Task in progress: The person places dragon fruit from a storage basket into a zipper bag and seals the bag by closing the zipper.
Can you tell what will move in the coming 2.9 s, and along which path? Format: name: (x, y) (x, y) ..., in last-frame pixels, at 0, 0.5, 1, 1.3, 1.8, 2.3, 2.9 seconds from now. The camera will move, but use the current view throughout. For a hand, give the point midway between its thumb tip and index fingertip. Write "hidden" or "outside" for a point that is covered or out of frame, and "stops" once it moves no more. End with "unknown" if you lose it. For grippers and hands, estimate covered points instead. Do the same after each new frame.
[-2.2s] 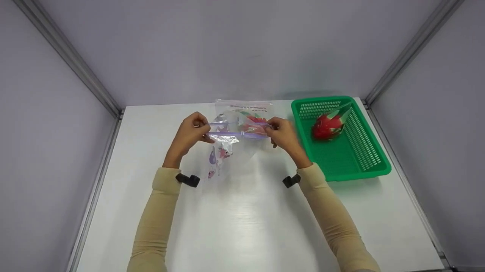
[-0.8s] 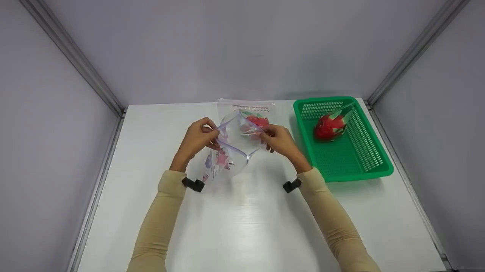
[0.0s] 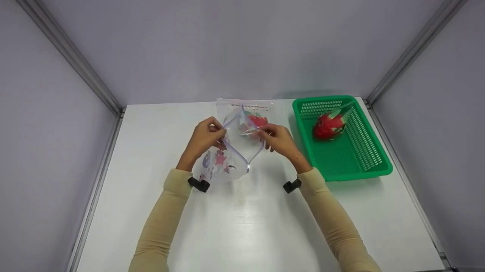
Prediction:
right hand: (258, 132) (267, 126) (278, 122) (285, 119) (296, 116) (307, 113) (316, 111)

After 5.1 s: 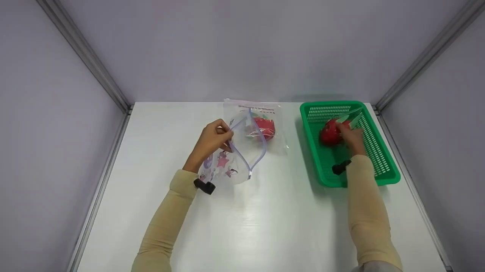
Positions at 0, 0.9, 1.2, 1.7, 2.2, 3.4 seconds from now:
right hand: (346, 125) (341, 128) (345, 126) (347, 127) (341, 129) (332, 128)

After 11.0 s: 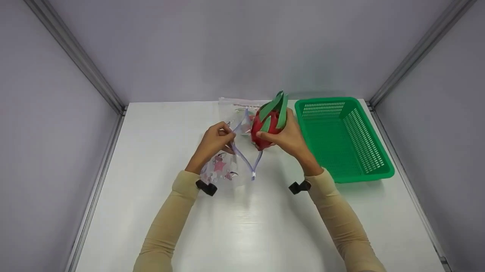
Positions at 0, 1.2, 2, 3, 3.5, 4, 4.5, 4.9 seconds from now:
clear printed zipper bag with purple zip: (230, 161) (229, 164) (227, 165) (226, 167) (225, 168) stops
red dragon fruit with green leaves: (266, 126) (252, 137) (249, 141) (249, 148) (249, 151) (248, 155) (247, 159) (247, 160)
left hand: (235, 134) (236, 136) (235, 137) (236, 140) (237, 141) (239, 143) stops
right hand: (268, 120) (253, 132) (250, 137) (250, 143) (249, 146) (248, 150) (248, 154) (247, 155)

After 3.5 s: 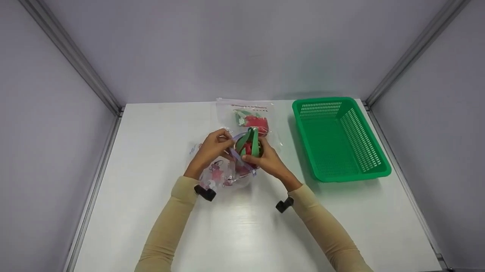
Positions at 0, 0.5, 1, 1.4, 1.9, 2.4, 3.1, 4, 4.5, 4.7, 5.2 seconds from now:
red dragon fruit with green leaves: (247, 151) (246, 155) (246, 159) (245, 160) stops
right hand: (247, 146) (246, 150) (246, 154) (245, 155) (248, 153) (250, 153) (249, 174) (251, 174) stops

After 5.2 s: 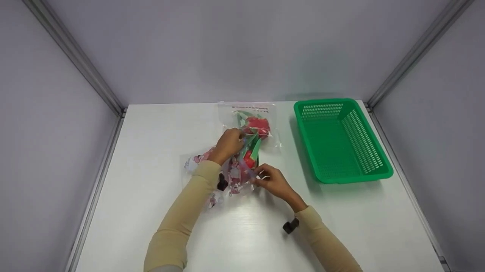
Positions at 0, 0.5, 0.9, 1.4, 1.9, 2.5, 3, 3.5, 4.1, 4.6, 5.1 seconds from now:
clear printed zipper bag with purple zip: (228, 177) (230, 177) (230, 179) (231, 181) (233, 179) (237, 175) (239, 169) (240, 164) (242, 160) (243, 155) (247, 150)
left hand: (245, 138) (245, 139) (244, 139) (240, 136) (235, 131) (231, 127) (226, 124) (221, 121) (218, 117) (217, 115) (216, 112)
right hand: (253, 176) (255, 176) (258, 173) (264, 170) (268, 165) (272, 159) (274, 153) (277, 147) (280, 142) (283, 136) (288, 129)

